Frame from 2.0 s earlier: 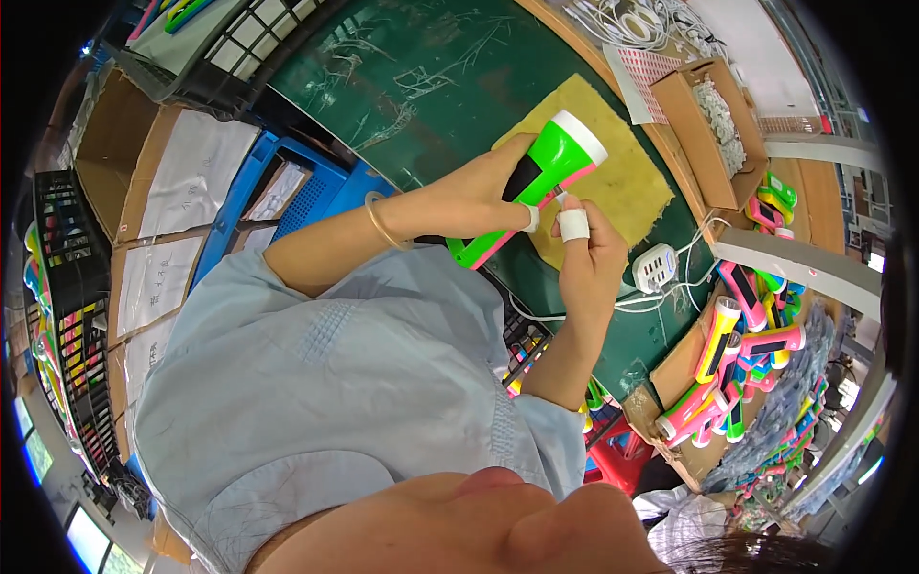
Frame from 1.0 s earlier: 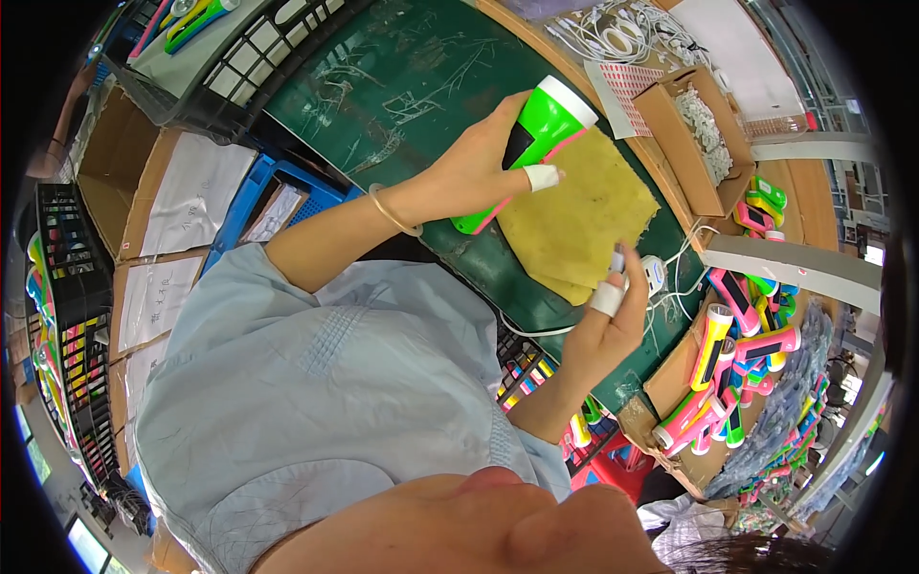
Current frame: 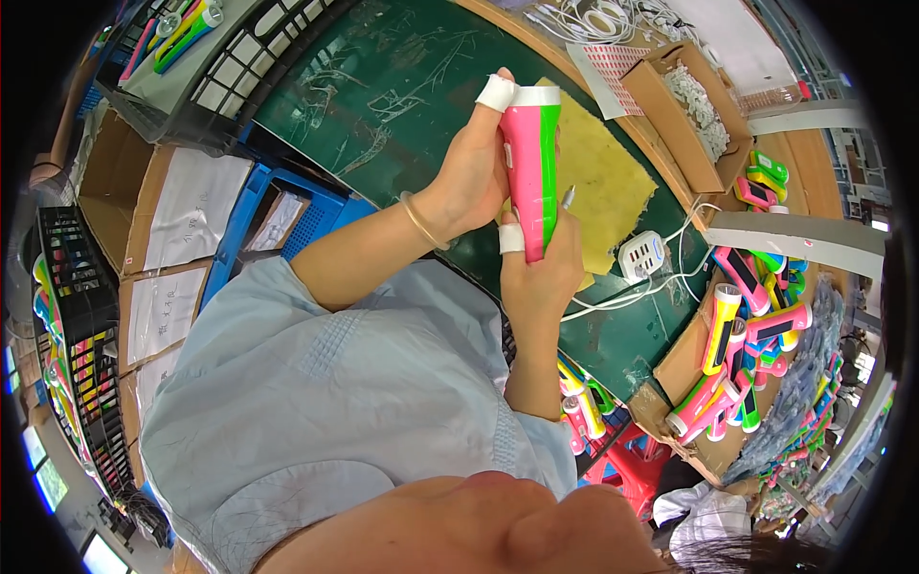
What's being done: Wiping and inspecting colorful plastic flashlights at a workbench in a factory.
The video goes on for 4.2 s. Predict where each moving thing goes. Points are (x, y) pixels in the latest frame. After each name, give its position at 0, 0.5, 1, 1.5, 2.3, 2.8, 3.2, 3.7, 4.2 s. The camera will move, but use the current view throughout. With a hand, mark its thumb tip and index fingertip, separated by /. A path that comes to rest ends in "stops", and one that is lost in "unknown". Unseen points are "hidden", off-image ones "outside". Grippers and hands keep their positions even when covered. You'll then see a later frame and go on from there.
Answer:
green and pink flashlight: (531, 169) (545, 188) (539, 195) (539, 194) (543, 244) (504, 268) (541, 262) (775, 340) hidden
white USB charging cable: (569, 198) (588, 188) (595, 197) (581, 193) (562, 248) (549, 284) (551, 250) (552, 211) (552, 211)
left hand: (485, 72)/(554, 112) (513, 95)/(568, 138) (507, 92)/(559, 126) (501, 94)/(560, 126) (520, 136)/(572, 157) (561, 208)/(603, 191) (604, 213)/(625, 205) (571, 141)/(588, 131) (237, 6)/outside
right hand: (514, 216)/(546, 199) (532, 208)/(557, 184) (557, 218)/(571, 190) (565, 220)/(567, 189) (503, 267)/(552, 237) (465, 270)/(494, 258) (506, 271)/(513, 258) (757, 330)/(756, 328) (758, 317)/(762, 320)

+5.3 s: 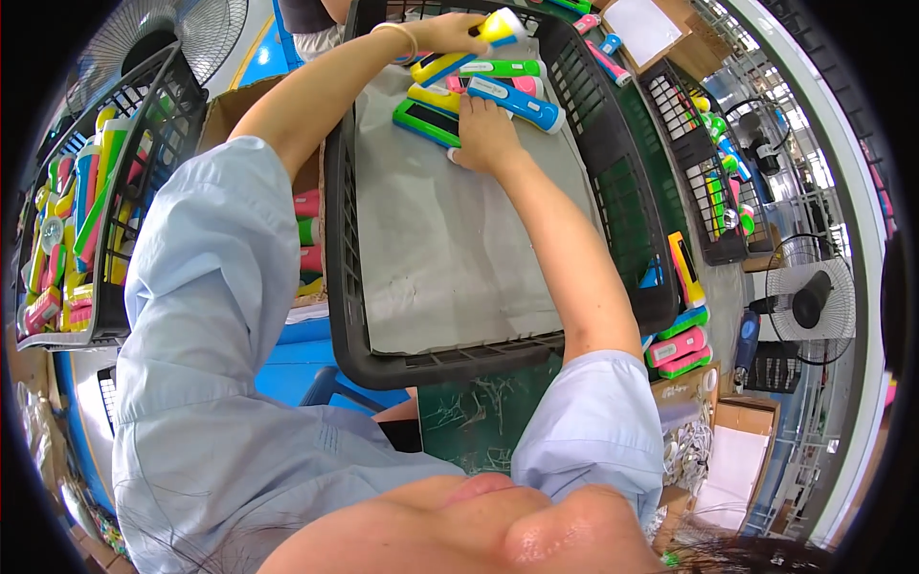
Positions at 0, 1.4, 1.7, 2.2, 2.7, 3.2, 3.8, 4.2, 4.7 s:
yellow and blue flashlight: (438, 100) (566, 135) (636, 126) outside (546, 554) (537, 551) hidden hidden hidden
green and pink flashlight: (498, 67) (543, 109) (598, 94) (579, 544) (574, 502) stops
green and blue flashlight: (431, 125) (530, 166) (579, 159) (523, 558) (532, 540) hidden hidden hidden hidden
yellow and blue flashlight: (467, 47) (510, 103) (546, 88) (559, 537) (555, 439) (557, 463) stops
pink and blue flashlight: (495, 86) (494, 139) (538, 130) (511, 540) (546, 492) stops
pair of pink and blue flashlights: hidden (413, 50) (413, 50) (413, 50) (413, 50) (418, 50) (422, 50) (425, 51) (473, 152)
left hand: (484, 52)/(484, 30) (548, 106)/(540, 109) (606, 80)/(611, 71) (587, 560)/(603, 533) (574, 445)/(589, 401) (605, 242)/(631, 214) (400, 65)/(420, 27) (410, 72)/(417, 40) (493, 35)/outside
right hand: (455, 153)/(465, 107) (574, 111)/(554, 115) (646, 106)/(625, 101) (595, 569)/(593, 536) (559, 542)/(581, 553) (554, 536)/(590, 544) (559, 546)/(590, 556) stops

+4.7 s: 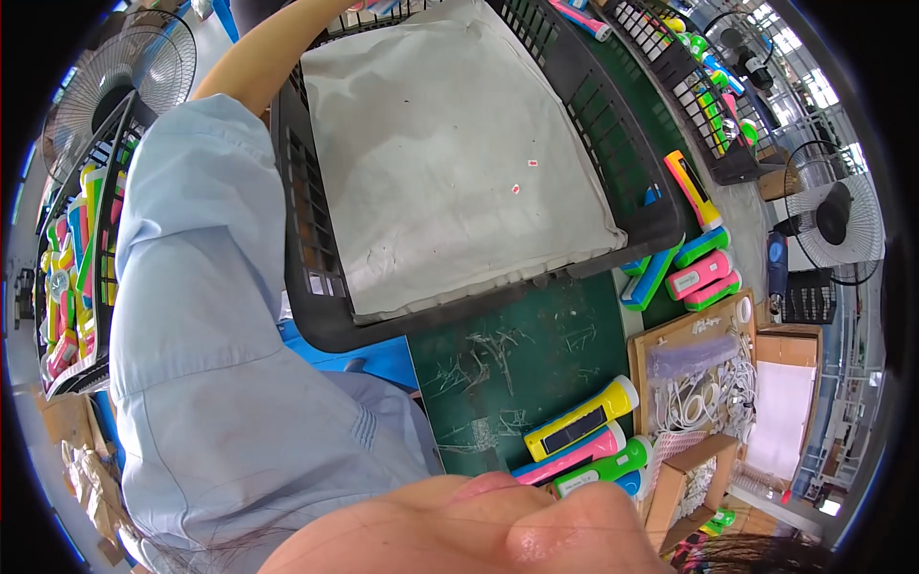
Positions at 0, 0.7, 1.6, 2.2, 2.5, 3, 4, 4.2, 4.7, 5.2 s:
white USB charging cable: hidden hidden hidden hidden hidden (529, 558) outside outside outside outside
yellow and blue flashlight: hidden (567, 502) (575, 511) (510, 566) (506, 572) (539, 539) (566, 553) (609, 532) (571, 541) (585, 567)
pair of pink and blue flashlights: (426, 107) (586, 410) (561, 363) stops
left hand: outside (606, 423)/(611, 391) (553, 498)/(594, 488) (473, 567)/(521, 551) outside/(521, 558) (510, 546)/(541, 529) (591, 560)/(596, 551) (619, 550)/(659, 504) (601, 555)/(606, 530) (602, 571)/(613, 561)
right hand: (593, 516)/(625, 521) (571, 511)/(603, 522) (574, 509)/(599, 510) outside/(561, 565) outside (580, 544)/(581, 526) (533, 555)/(540, 549) (551, 573)/(552, 561) (563, 568)/(568, 570) outside

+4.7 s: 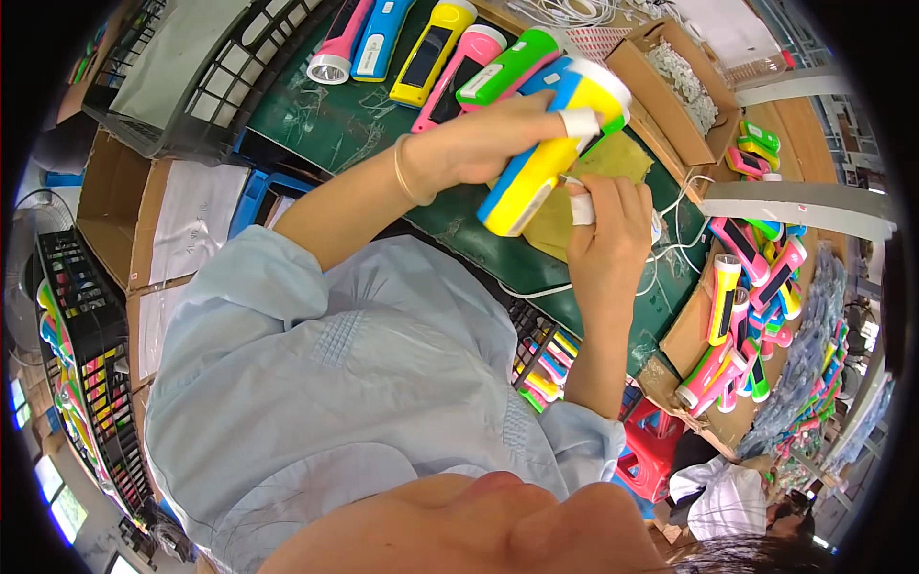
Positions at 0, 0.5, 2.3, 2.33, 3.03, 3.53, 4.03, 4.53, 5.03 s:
white USB charging cable: (570, 181) (582, 220) (562, 191) (561, 192) hidden hidden (588, 196) (588, 247) (616, 217)
yellow and blue flashlight: (553, 149) (583, 137) (545, 174) (546, 174) (749, 283) hidden hidden hidden hidden
green and pink flashlight: (510, 69) (510, 69) (510, 69) (510, 69) (519, 62) (535, 45) (541, 180) (551, 183) (567, 60)
left hand: (592, 120)/(588, 119) (592, 105)/(619, 119) (544, 218)/(541, 139) (543, 219)/(540, 140) (536, 79)/(538, 26) (518, 88)/(496, 40) (554, 214)/(563, 159) (588, 152)/(600, 164) (596, 93)/(554, 11)
right hand: (589, 196)/(592, 188) (531, 247)/(557, 214) (560, 199)/(565, 216) (560, 196)/(565, 209) (732, 283)/(722, 269) (742, 239)/(729, 219) (505, 223)/(567, 181) (582, 252)/(593, 233) (615, 228)/(617, 218)

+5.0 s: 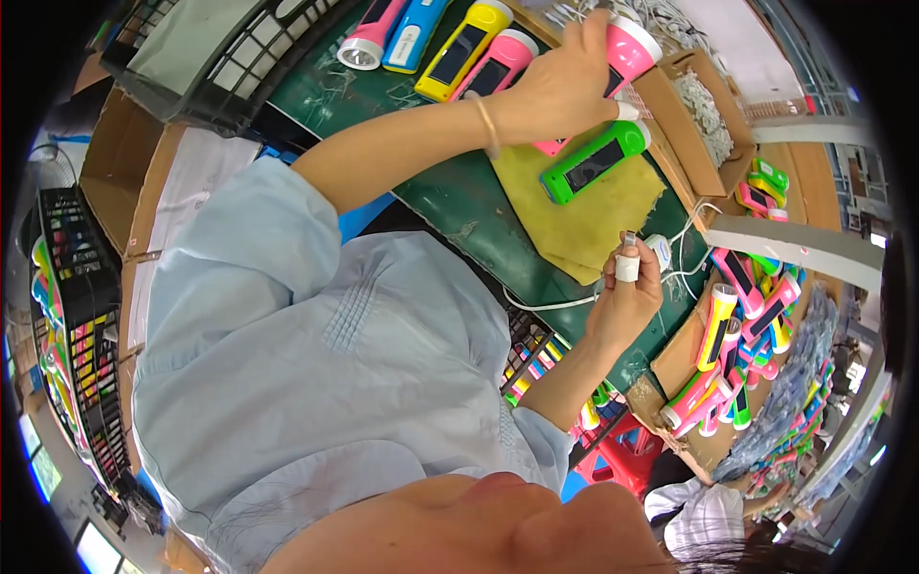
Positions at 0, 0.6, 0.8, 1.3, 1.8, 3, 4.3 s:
white USB charging cable: (629, 240) (551, 257) (495, 270) (539, 261) (581, 252) hidden hidden
green and pink flashlight: (600, 79) (575, 160) (588, 161) (536, 273) (547, 202) (580, 171) (753, 345)
green and blue flashlight: (595, 161) (595, 161) (595, 161) (595, 161) (595, 161) (595, 161) (555, 203)
left hand: (624, 116)/(596, 30) (613, 129)/(621, 132) (599, 141)/(621, 129) (524, 303)/(577, 256) (555, 243)/(555, 147) (570, 181)/(625, 137) (575, 219)/(582, 188)
right hand: (625, 249)/(627, 239) (545, 262)/(550, 236) (503, 270)/(505, 255) (506, 268)/(530, 234) (579, 258)/(562, 270) (537, 225)/(548, 212) (538, 216)/(556, 197)

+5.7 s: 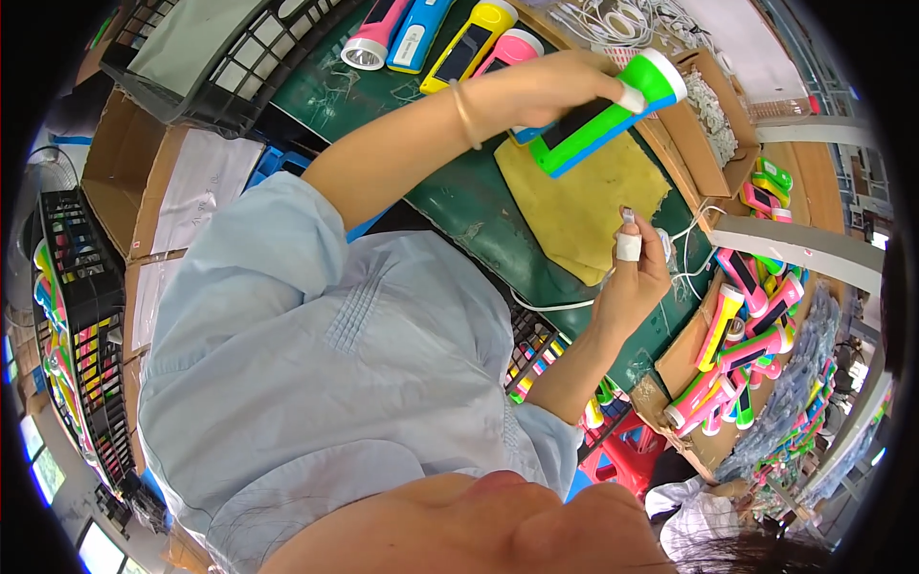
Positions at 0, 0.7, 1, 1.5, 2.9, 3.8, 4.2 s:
white USB charging cable: (627, 217) (522, 251) (575, 260) hidden hidden hidden (580, 221)
green and blue flashlight: (606, 115) (594, 154) (581, 199) (556, 241) (604, 198) (645, 225) hidden
blue flashlight: (568, 107) (568, 107) (568, 107) (568, 107) (568, 107) (561, 157) (556, 186)
left hand: (640, 99)/(637, 102) (606, 126)/(627, 129) (573, 242)/(617, 196) (533, 266)/(581, 199) (624, 169)/(636, 160) (562, 287)/(606, 226) (589, 193)/(583, 167)
right hand: (626, 224)/(630, 215) (512, 258)/(532, 233) (502, 266)/(577, 230) (580, 256)/(571, 247) (577, 233)/(547, 225) (615, 217)/(620, 211) (555, 237)/(559, 213)

